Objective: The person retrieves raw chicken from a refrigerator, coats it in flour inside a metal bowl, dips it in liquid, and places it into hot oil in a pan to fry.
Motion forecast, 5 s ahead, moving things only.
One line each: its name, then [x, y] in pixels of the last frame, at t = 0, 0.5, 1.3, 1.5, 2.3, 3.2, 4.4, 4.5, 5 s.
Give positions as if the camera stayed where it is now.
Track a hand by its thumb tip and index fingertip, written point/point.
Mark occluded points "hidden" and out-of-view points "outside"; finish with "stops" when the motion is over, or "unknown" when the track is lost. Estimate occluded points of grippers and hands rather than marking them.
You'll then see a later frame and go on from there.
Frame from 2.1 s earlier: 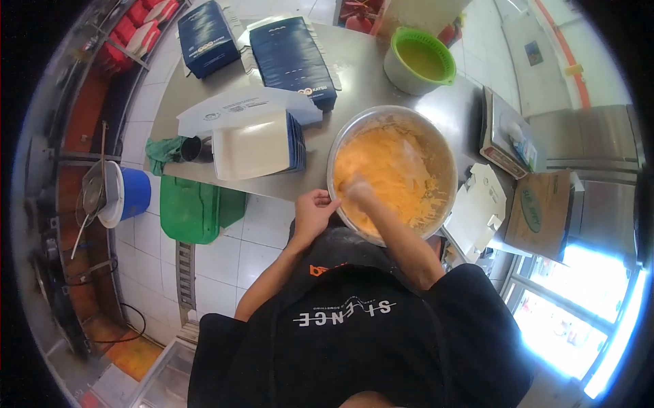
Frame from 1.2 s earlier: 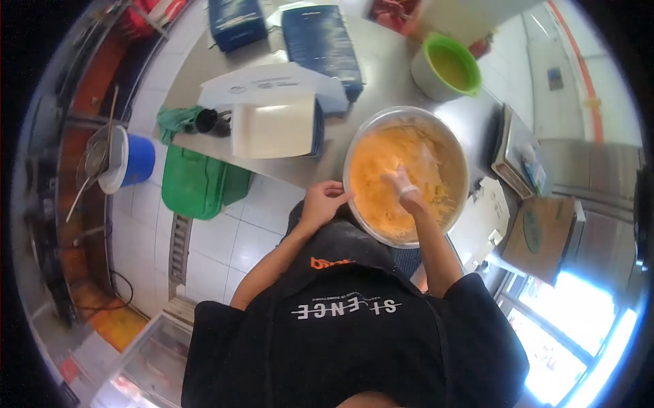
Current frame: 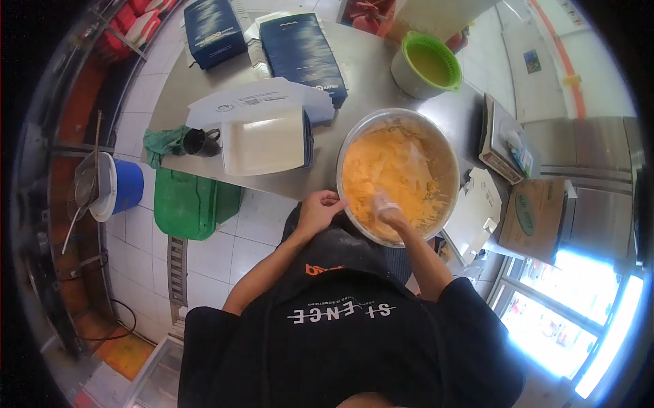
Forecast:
flour-coated chicken pieces: [370, 194] [366, 191] hidden hidden [401, 189] [442, 192] [431, 66] stops
left hand: [348, 201]/[342, 201] [348, 201]/[341, 202] [346, 201]/[339, 202] [345, 201]/[338, 204] [345, 201]/[339, 203] [349, 196]/[345, 199] [376, 176]/[371, 180] stops
right hand: [368, 199]/[366, 198] [371, 194]/[369, 196] [395, 171]/[396, 165] [396, 175]/[395, 171] [410, 190]/[411, 182] [455, 185]/[458, 181] [435, 68]/[434, 63] stops

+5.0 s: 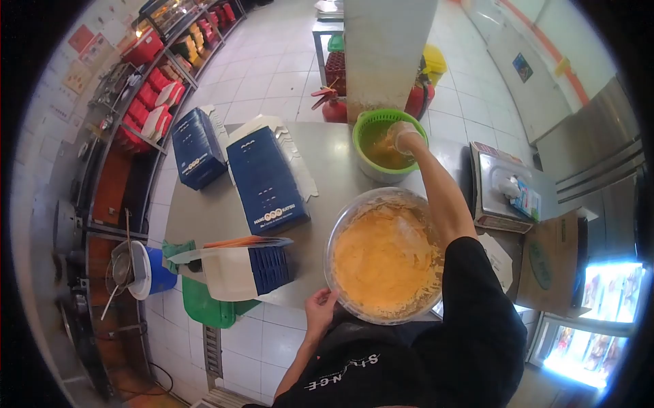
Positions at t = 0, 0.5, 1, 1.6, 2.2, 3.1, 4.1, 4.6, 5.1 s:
flour-coated chicken pieces: [386, 144] [385, 138] [383, 141] [375, 214] [355, 275] [355, 275] [355, 275] [356, 282] [361, 282]
left hand: [336, 291]/[335, 290] [334, 292]/[334, 292] [334, 291]/[333, 291] [333, 290]/[333, 291] [389, 326]/[379, 320] [341, 295]/[338, 287] stops
right hand: [391, 142]/[393, 140] [389, 121]/[391, 121] [386, 124]/[390, 124] [387, 201]/[386, 190] [400, 271]/[392, 260] [363, 302]/[377, 292] [361, 288]/[374, 268] [356, 298]/[366, 286] [372, 286]/[378, 272]

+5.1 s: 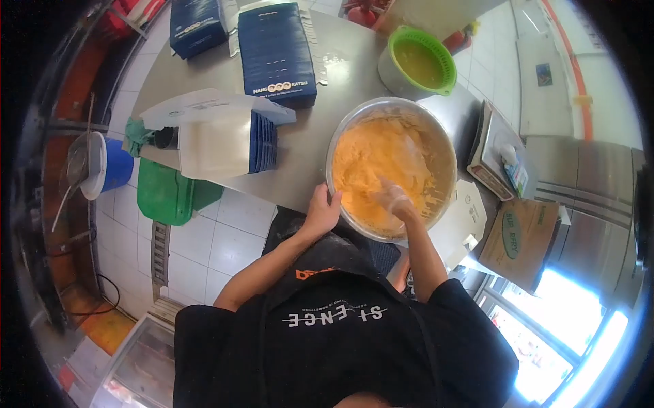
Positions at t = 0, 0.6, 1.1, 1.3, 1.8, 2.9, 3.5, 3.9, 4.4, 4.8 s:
flour-coated chicken pieces: [363, 184] [350, 175] [347, 170] [346, 167] [343, 161] hidden hidden [354, 178] [341, 176] hidden
right hand: [369, 193]/[375, 181] [347, 192]/[350, 190] [378, 176]/[383, 175] [347, 161]/[360, 164] [340, 172]/[355, 163] [343, 195]/[351, 189] [342, 194]/[342, 187] [354, 181]/[355, 177] [342, 181]/[349, 174] [345, 192]/[355, 184]

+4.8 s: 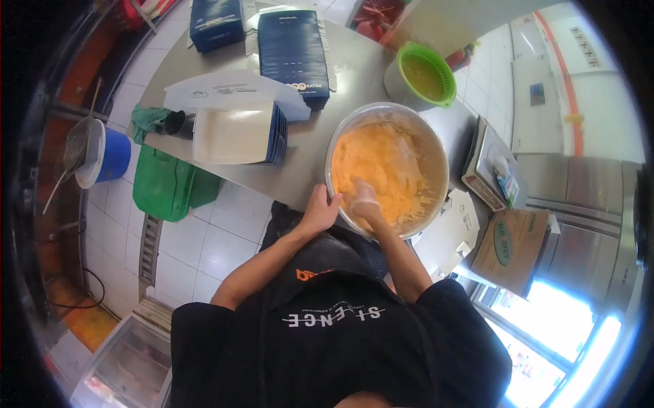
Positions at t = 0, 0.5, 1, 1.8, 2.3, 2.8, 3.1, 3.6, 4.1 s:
right hand: [348, 191]/[358, 184] [347, 184]/[346, 184] [374, 164]/[383, 160] [363, 178]/[360, 178] [367, 144]/[370, 149] [343, 188]/[346, 180] [341, 188]/[346, 187] [363, 190]/[364, 178] [353, 203]/[357, 197]

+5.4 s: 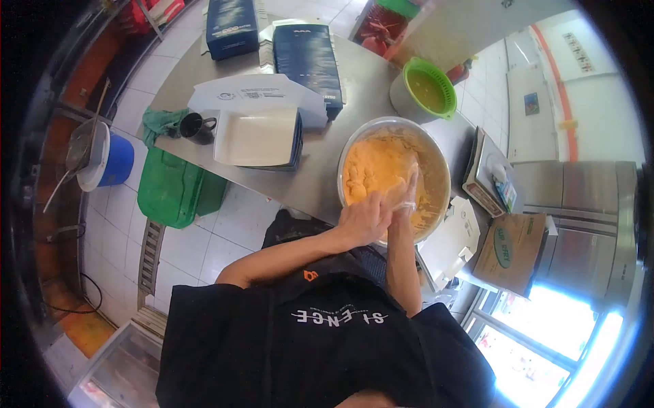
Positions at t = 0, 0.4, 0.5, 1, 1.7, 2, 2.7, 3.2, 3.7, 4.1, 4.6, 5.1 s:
flour-coated chicken pieces: [358, 191] [356, 183] [355, 181] [353, 172] [382, 188] [420, 204] [431, 199] [426, 214] [417, 209] [393, 202] [402, 189] [404, 188]
left hand: [387, 212]/[381, 213] [381, 229]/[377, 222] [369, 239]/[368, 229] [227, 256]/[225, 256] [222, 270]/[223, 269] [230, 251]/[229, 249] [265, 238]/[265, 235] [257, 297]/[259, 298] [259, 279]/[259, 277] [259, 283]/[259, 282] [258, 272]/[258, 271] [295, 223]/[295, 220]
right hand: [419, 173]/[399, 161] [383, 173]/[383, 165] [373, 172]/[379, 164] [358, 174]/[359, 168] [382, 187]/[386, 176] [423, 199]/[428, 194] [433, 196]/[438, 195] [432, 208]/[437, 208] [420, 198]/[422, 198] [393, 197]/[395, 193] [404, 191]/[404, 179] [408, 186]/[408, 179]

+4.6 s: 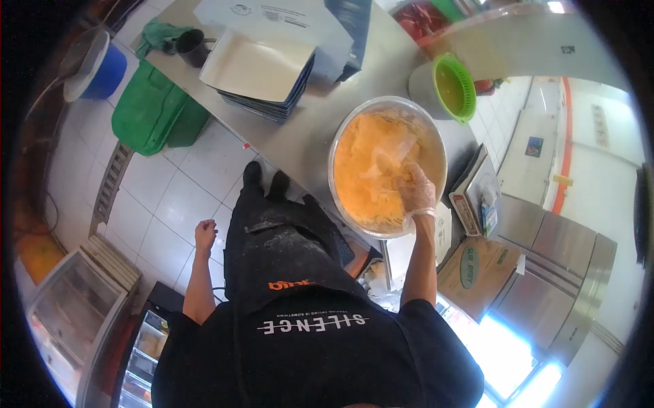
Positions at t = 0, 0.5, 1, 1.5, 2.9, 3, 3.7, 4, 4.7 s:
flour-coated chicken pieces: [401, 177] [405, 178] [406, 170] [115, 207] hidden hidden hidden hidden hidden
left hand: [214, 223]/[215, 221] [269, 178]/[271, 175] [230, 189]/[231, 185] [167, 264]/[176, 267] unknown
right hand: [400, 179]/[403, 168] [406, 176]/[409, 169] [411, 174]/[416, 161] [115, 206]/[113, 181] unknown

